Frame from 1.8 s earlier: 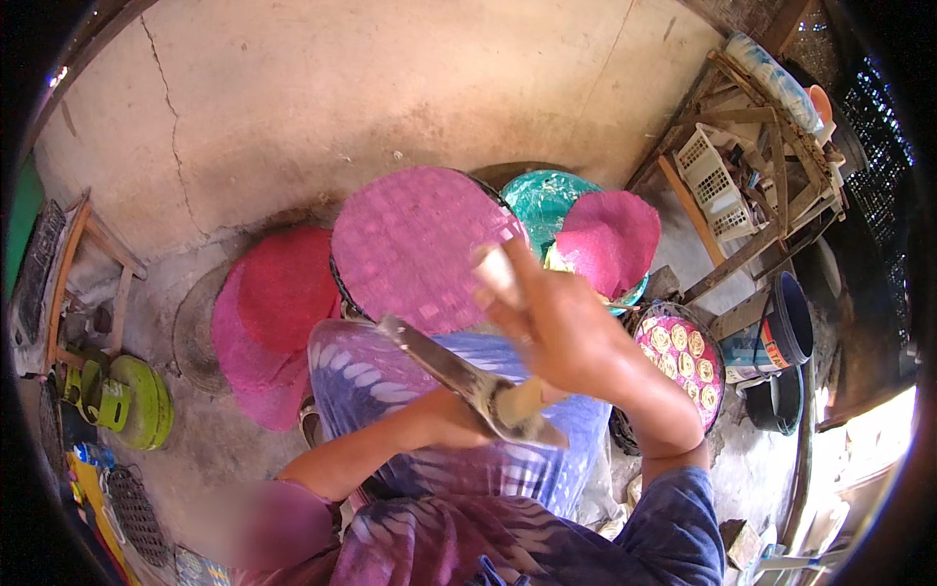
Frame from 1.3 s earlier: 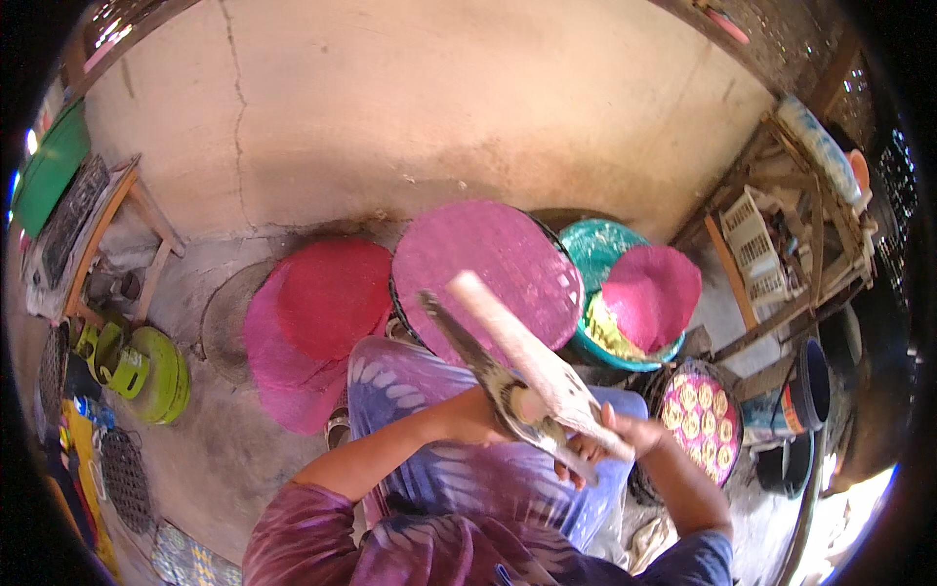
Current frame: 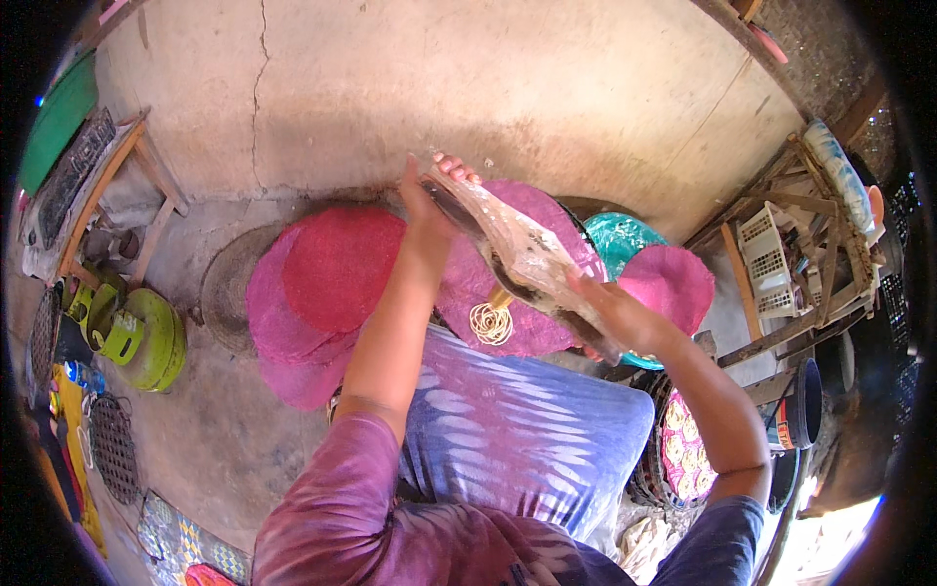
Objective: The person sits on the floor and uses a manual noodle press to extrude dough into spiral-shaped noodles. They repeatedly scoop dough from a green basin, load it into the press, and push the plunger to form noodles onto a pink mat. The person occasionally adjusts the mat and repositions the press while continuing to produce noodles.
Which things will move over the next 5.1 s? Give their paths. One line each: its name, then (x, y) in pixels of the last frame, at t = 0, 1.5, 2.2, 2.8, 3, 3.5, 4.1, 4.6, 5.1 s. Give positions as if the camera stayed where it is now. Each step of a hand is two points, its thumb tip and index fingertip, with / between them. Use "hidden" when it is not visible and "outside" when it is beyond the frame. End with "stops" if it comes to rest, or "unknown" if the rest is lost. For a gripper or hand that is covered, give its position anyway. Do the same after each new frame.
metal noodle press barrel with handles: (512, 283) (556, 289) (568, 283) (603, 282) (582, 282) (567, 283) (417, 368) (292, 317) (491, 445)
wooden press plunger: (527, 256) (570, 264) (584, 260) (617, 262) (597, 256) (575, 259) (473, 429) (412, 386) (498, 448)
pink mat on round woven tray: (505, 271) (505, 271) (505, 271) (505, 271) (505, 271) (505, 271) (497, 269) (523, 281) (523, 281)
left hand: (411, 154)/(433, 162) (469, 163)/(482, 176) (478, 161)/(488, 180) (523, 174)/(523, 184) (516, 167)/(514, 179) (493, 173)/(493, 189) (403, 272)/(401, 376) (254, 263)/(312, 298) (505, 471)/(526, 447)
right hand: (576, 270)/(570, 323) (614, 280)/(610, 331) (627, 270)/(621, 324) (647, 264)/(650, 309) (636, 268)/(638, 317) (615, 267)/(617, 307) (583, 294)/(574, 301) (456, 405)/(450, 399) (551, 389)/(530, 401)

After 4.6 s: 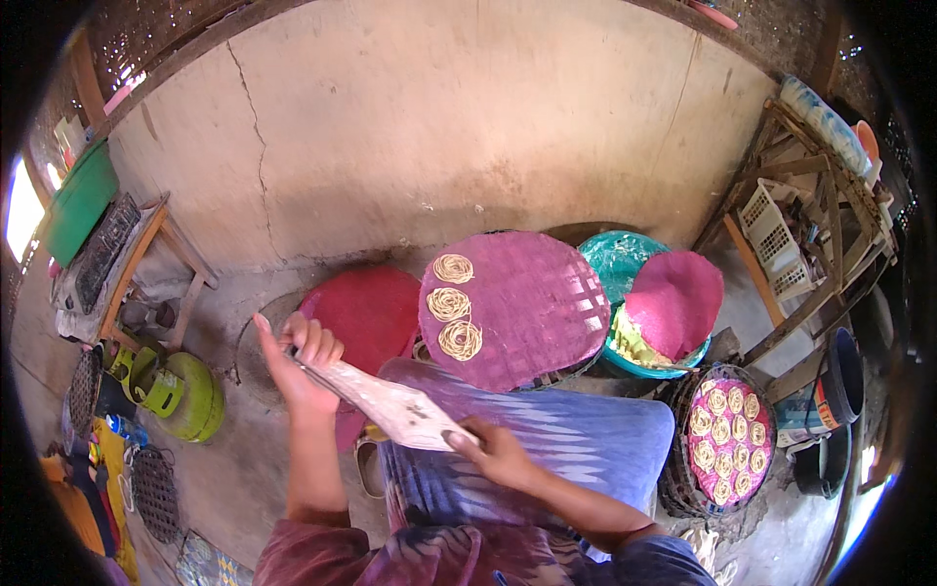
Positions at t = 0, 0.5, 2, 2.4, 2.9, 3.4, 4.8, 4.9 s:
metal noodle press barrel with handles: (297, 357) (492, 465) (398, 200) (458, 246) (465, 259) (535, 302) (436, 264) (446, 265)
wooden press plunger: (407, 413) (492, 466) (447, 224) (441, 238) (434, 256) (425, 276) (343, 326) (343, 328)
narrow dough spatula: (676, 366) (676, 366) (651, 351) (658, 350) (648, 350) (659, 310) (540, 318) (546, 306)
left hand: (265, 318)/(312, 342) (507, 490)/(526, 466) (422, 202)/(405, 166) (466, 244)/(459, 205) (483, 265)/(477, 230) (532, 307)/(525, 281) (462, 276)/(445, 253) (458, 273)/(441, 251)
right hand: (454, 431)/(455, 428) (534, 406)/(524, 421) (655, 372)/(658, 371) (672, 361)/(675, 360) (655, 366)/(657, 366) (723, 326)/(710, 323) (553, 364)/(548, 327) (561, 361)/(556, 327)

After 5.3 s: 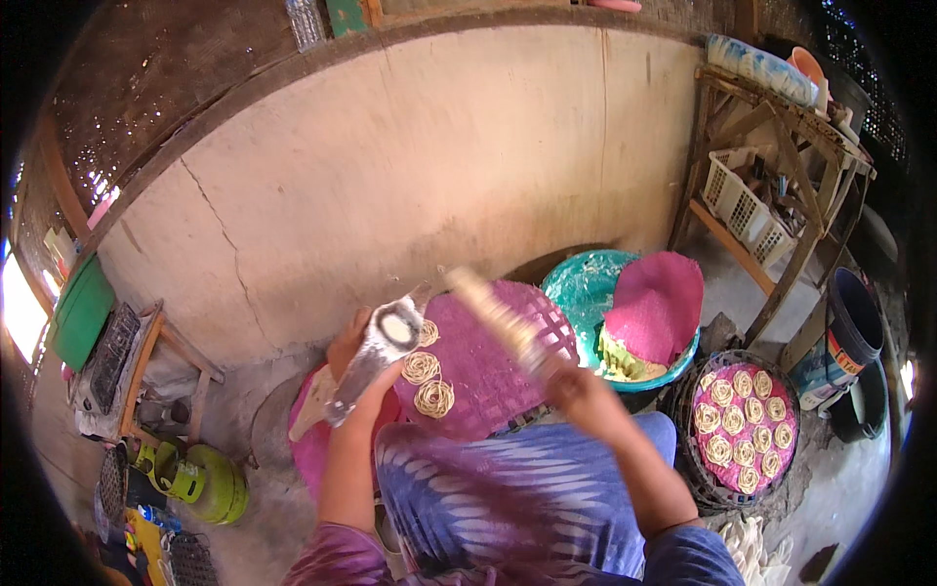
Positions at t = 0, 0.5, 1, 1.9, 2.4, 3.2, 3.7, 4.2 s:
metal noodle press barrel with handles: (394, 328) (306, 390) (459, 448) (502, 418) (480, 367) (486, 375) (461, 377) (509, 353)
wooden press plunger: (316, 398) (435, 451) (568, 419) (550, 359) (498, 330) (499, 341) (483, 340) (524, 322)
narrow dough spatula: (498, 316) (668, 372) stops
left hand: (402, 341)/(380, 319) (312, 393)/(316, 383) (478, 464)/(470, 435) (372, 253)/(457, 234) (387, 292)/(410, 289) (388, 298)/(412, 295) (357, 291)/(387, 286) (412, 276)/(436, 273)
right hand: (551, 389)/(539, 366) (550, 419)/(512, 422) (562, 441)/(569, 386) (626, 377)/(554, 462) (530, 331)/(539, 370) (547, 345)/(555, 390) (529, 341)/(524, 390) (562, 324)/(575, 376)

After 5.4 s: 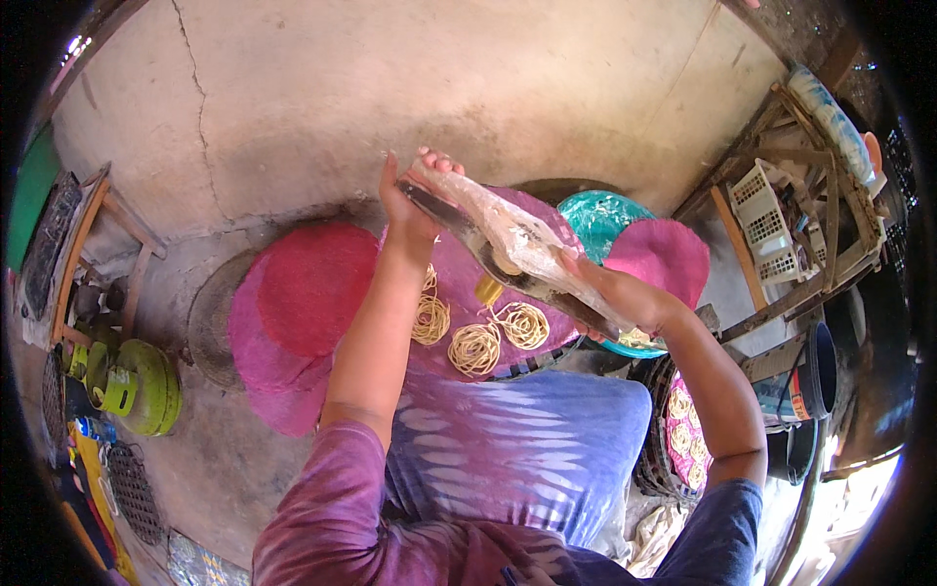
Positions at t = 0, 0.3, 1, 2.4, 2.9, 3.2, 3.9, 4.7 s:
metal noodle press barrel with handles: (498, 267) (504, 267) (521, 259) (331, 466) (318, 465) (319, 468) (295, 459) (473, 321)
wooden press plunger: (523, 239) (525, 235) (541, 228) (406, 494) (392, 500) (382, 500) (358, 490) (494, 293)
pink mat on round woven tray: (476, 284) (476, 284) (476, 284) (476, 284) (476, 284) (476, 284) (452, 298) (464, 299)
left hand: (391, 149)/(418, 154) (381, 160)/(411, 162) (376, 178)/(401, 177) (241, 396)/(346, 487) (247, 405)/(350, 493) (249, 411)/(353, 496) (224, 406)/(334, 489) (367, 203)/(395, 205)
right hand: (572, 256)/(558, 307) (591, 237)/(566, 294) (553, 295)/(537, 314) (636, 293)/(639, 279) (531, 379)/(515, 390) (478, 372)/(475, 350) (452, 356)/(452, 325) (540, 309)/(543, 368)

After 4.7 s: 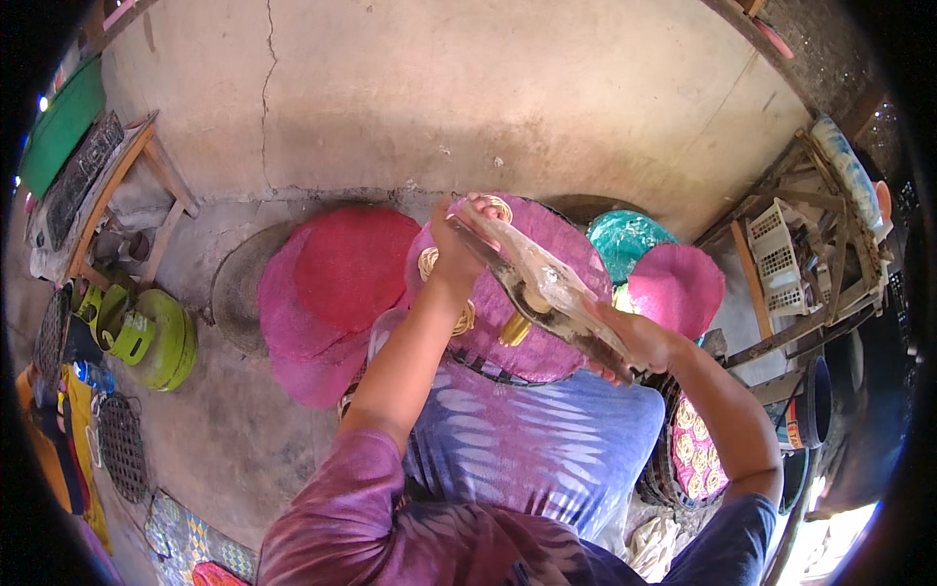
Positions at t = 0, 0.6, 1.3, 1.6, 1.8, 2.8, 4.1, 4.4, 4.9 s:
metal noodle press barrel with handles: (527, 305) (509, 302) (547, 306) (549, 298) (559, 296) (568, 314) (595, 323) (621, 323) (501, 447)
wooden press plunger: (549, 281) (532, 278) (578, 293) (580, 289) (591, 288) (589, 295) (622, 314) (647, 320) (539, 431)
left hand: (439, 187)/(467, 193) (423, 173)/(443, 184) (525, 288)/(518, 294) (524, 282)/(510, 293) (518, 276)/(512, 289) (473, 183)/(503, 207) (577, 300)/(565, 304) (563, 333)/(557, 316) (535, 463)/(550, 419)
right hand: (589, 298)/(582, 355) (579, 305)/(577, 359) (618, 327)/(599, 362) (614, 330)/(594, 355) (618, 328)/(594, 341) (628, 317)/(619, 368) (652, 342)/(631, 358) (666, 356)/(637, 371) (587, 463)/(576, 448)

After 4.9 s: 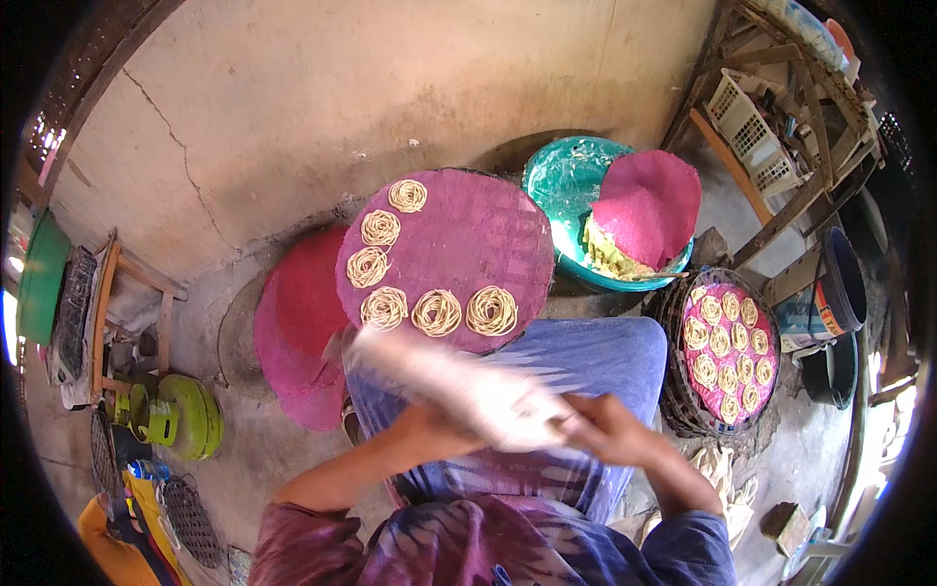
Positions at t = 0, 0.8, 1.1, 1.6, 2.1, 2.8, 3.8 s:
metal noodle press barrel with handles: (461, 428) (491, 354) (482, 353) (409, 337) (199, 264) (178, 254) (222, 238)
wooden press plunger: (498, 403) (543, 361) (645, 352) (639, 267) (398, 216) (373, 312) (341, 356)
narrow dough spatula: (656, 275) (656, 275) (656, 275) (656, 275) (656, 275) (634, 265) (418, 368)
left hand: (503, 437)/(508, 386) (502, 399)/(514, 373) (489, 379)/(493, 341) (462, 360)/(465, 324) (209, 247)/(226, 235) (177, 229)/(213, 228) (215, 219)/(247, 235)
right hand: (557, 427)/(550, 411) (498, 321)/(487, 267) (651, 208)/(661, 181) (722, 195)/(730, 191) (680, 282)/(658, 282) (644, 269)/(648, 269) (533, 357)/(497, 332)

